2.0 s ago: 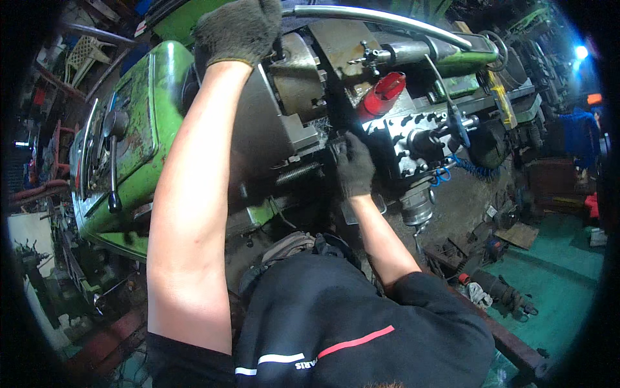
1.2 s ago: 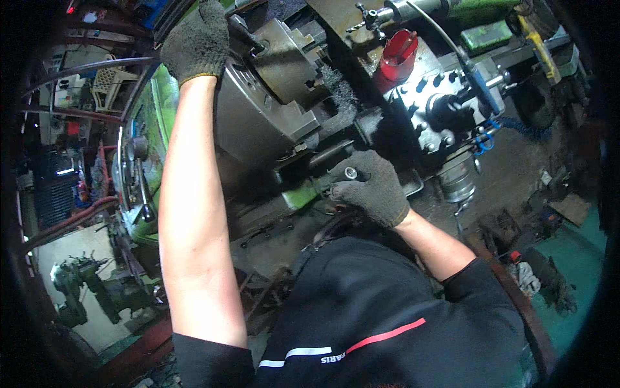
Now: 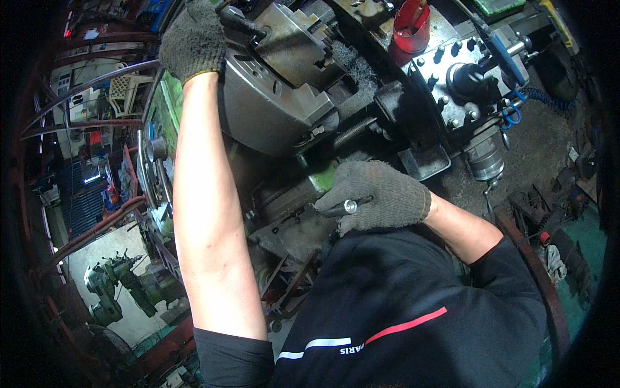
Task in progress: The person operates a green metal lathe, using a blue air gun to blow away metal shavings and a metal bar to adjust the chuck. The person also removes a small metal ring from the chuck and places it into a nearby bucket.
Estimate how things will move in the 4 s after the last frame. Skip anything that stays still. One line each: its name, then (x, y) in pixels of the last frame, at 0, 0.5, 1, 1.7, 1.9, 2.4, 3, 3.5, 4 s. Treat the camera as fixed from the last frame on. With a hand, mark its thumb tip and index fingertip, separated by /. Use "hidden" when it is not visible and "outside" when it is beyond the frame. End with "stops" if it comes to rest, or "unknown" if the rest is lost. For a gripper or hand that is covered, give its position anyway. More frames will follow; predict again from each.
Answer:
chuck key with long steel pipe handle: (235, 19) (233, 19) (234, 17) (237, 23) (238, 22) (249, 29) (241, 29) hidden hidden
small bored metal sleeve: (347, 207) (348, 208) (346, 197) (345, 166) hidden hidden hidden (337, 181) (347, 205)
left hand: (197, 11)/(193, 13) (197, 13)/(193, 13) (197, 10)/(194, 8) (194, 5)/(193, 11) (195, 11)/(192, 10) outside/(202, 9) outside/(204, 10) outside/(188, 12) (193, 0)/outside
right hand: (343, 231)/(323, 204) (344, 226)/(321, 208) (346, 224)/(340, 197) (345, 178)/(339, 161) (377, 141)/(367, 127) (380, 107)/(379, 92) (387, 107)/(387, 87) (340, 188)/(323, 169) (345, 220)/(329, 200)

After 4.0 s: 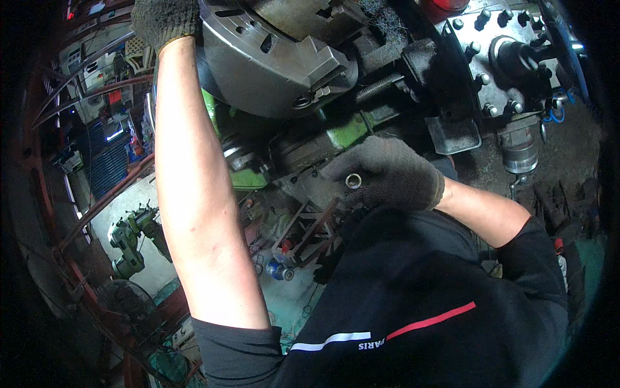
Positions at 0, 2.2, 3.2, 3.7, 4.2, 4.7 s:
small bored metal sleeve: (354, 181) (448, 175) (444, 175) (445, 183) (436, 172) (424, 176)
right hand: (349, 198)/(334, 174) (439, 198)/(449, 169) (436, 196)/(431, 171) (440, 188)/(425, 172) (433, 184)/(430, 164) (423, 191)/(424, 170)

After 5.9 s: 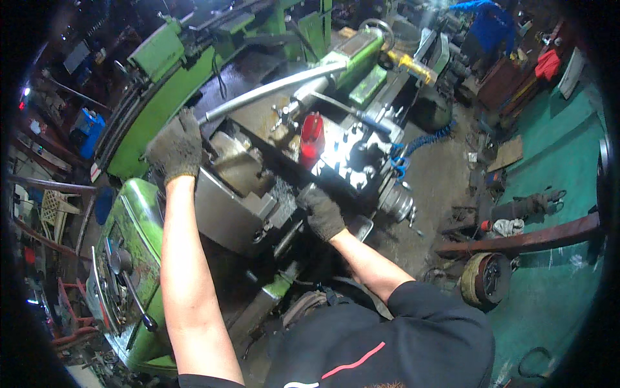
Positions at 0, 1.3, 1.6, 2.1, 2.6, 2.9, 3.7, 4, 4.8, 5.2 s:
chuck key with long steel pipe handle: (263, 90) (271, 90) (256, 77) (239, 63) (217, 66) (216, 75) (208, 76) (197, 76) (239, 85) (269, 91)
round steel lathe chuck: (232, 189) (232, 189) (232, 189) (232, 189) (232, 189) (232, 189) (232, 189) (232, 189) (232, 189) (249, 203)
dark metal sleeve workpiece: hidden hidden hidden hidden hidden hidden hidden hidden (467, 230) (315, 195)
left hand: (196, 106)/(187, 121) (209, 116)/(194, 122) (204, 109)/(196, 110) (214, 105)/(196, 106) (213, 116)/(189, 122) (196, 117)/(172, 125) (176, 125)/(153, 130) (166, 122)/(144, 126) (200, 132)/(183, 133) (231, 125)/(216, 122)
right hand: (314, 209)/(306, 196) (436, 268)/(439, 268) (435, 316)/(435, 319) (480, 311)/(479, 314) (496, 286)/(493, 289) (480, 269)/(481, 270) (514, 283)/(512, 290) (497, 282)/(496, 290) (474, 235)/(470, 229) (318, 200)/(319, 184)

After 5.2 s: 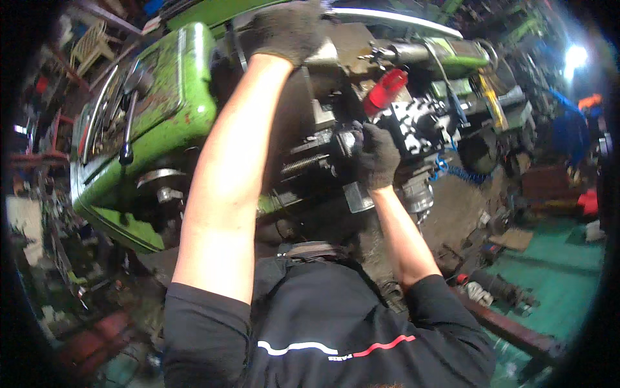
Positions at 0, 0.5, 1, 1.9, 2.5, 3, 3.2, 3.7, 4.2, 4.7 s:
chuck key with long steel pipe handle: (378, 16) (375, 10) (367, 2) (363, 10) (379, 55) (384, 46) (384, 43) (383, 37) stops
round steel lathe chuck: (300, 97) (261, 56) (297, 82) (302, 75) (315, 39) (308, 27) stops
dark metal sleeve workpiece: (357, 133) (359, 133) (361, 118) (362, 125) (360, 109) (361, 89) (363, 88) (353, 87) (343, 87) (334, 87)
left hand: (326, 21)/(311, 13) (323, 14)/(318, 10) (317, 12)/(303, 6) (307, 23)/(295, 11) (315, 55)/(307, 37) (318, 56)/(305, 42) (317, 53)/(302, 38) (315, 44)/(300, 33) (314, 40)/(299, 34) (308, 46)/(298, 31)
right hand: (358, 138)/(367, 126) (356, 141)/(362, 134) (370, 122)/(361, 117) (354, 132)/(356, 118) (352, 110)/(351, 99) (353, 88)/(353, 82) (350, 83)/(346, 81) (340, 67)/(339, 65) (349, 63)/(342, 61) (346, 79)/(340, 77)

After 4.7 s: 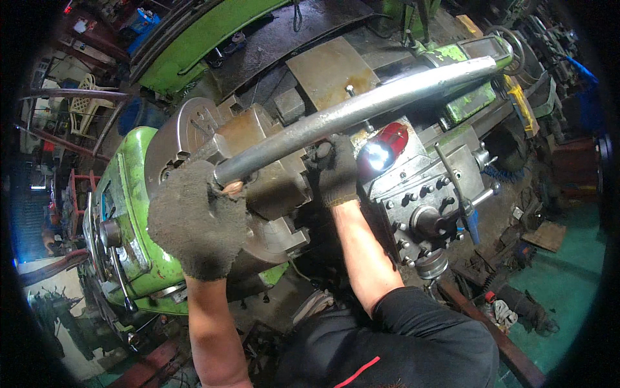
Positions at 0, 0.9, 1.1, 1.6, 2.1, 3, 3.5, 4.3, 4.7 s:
chuck key with long steel pipe handle: (349, 113) (289, 63) (265, 46) (278, 34) (309, 51) (361, 133) (323, 74) (303, 54) (304, 59)
round steel lathe chuck: (242, 179) (245, 203) (251, 207) (239, 199) (242, 184) (224, 160) (239, 182) (242, 189) (242, 189)
dark metal sleeve workpiece: (318, 155) hidden hidden (333, 167) (327, 175) (320, 154) (315, 140) (314, 139) (305, 141)
left hand: (237, 179)/(213, 166) (209, 91)/(205, 103) (199, 86)/(199, 91) (223, 97)/(199, 99) (219, 138)/(195, 136) (255, 187)/(230, 172) (227, 144)/(208, 142) (222, 127)/(205, 136) (226, 139)/(206, 144)
right hand: (331, 140)/(322, 139) (337, 149)/(339, 137) (336, 150)/(345, 136) (335, 164)/(338, 156) (320, 177)/(326, 166) (325, 151)/(323, 146) (320, 137)/(321, 124) (325, 136)/(328, 120) (317, 139)/(315, 127)

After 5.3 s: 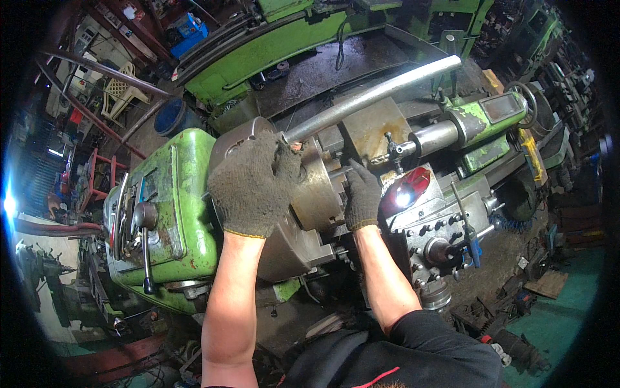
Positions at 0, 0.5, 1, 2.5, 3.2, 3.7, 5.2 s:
chuck key with long steel pipe handle: (363, 99) (362, 98) (380, 146) (351, 100) (387, 120) (392, 146) (344, 105)
round steel lathe chuck: (293, 204) (293, 204) (287, 205) (307, 195) (298, 210) (298, 210) (293, 213)
left hand: (294, 146)/(274, 149) (293, 145)/(273, 148) (268, 122)/(265, 118) (307, 118)/(301, 111) (320, 128)/(307, 120) (320, 136)/(313, 121) (292, 136)/(274, 140)
right hand: (351, 172)/(349, 162) (349, 172)/(349, 162) (350, 172)/(351, 162) (388, 92)/(424, 84) (446, 145)/(481, 145) (447, 185)/(485, 183) (406, 98)/(410, 84)

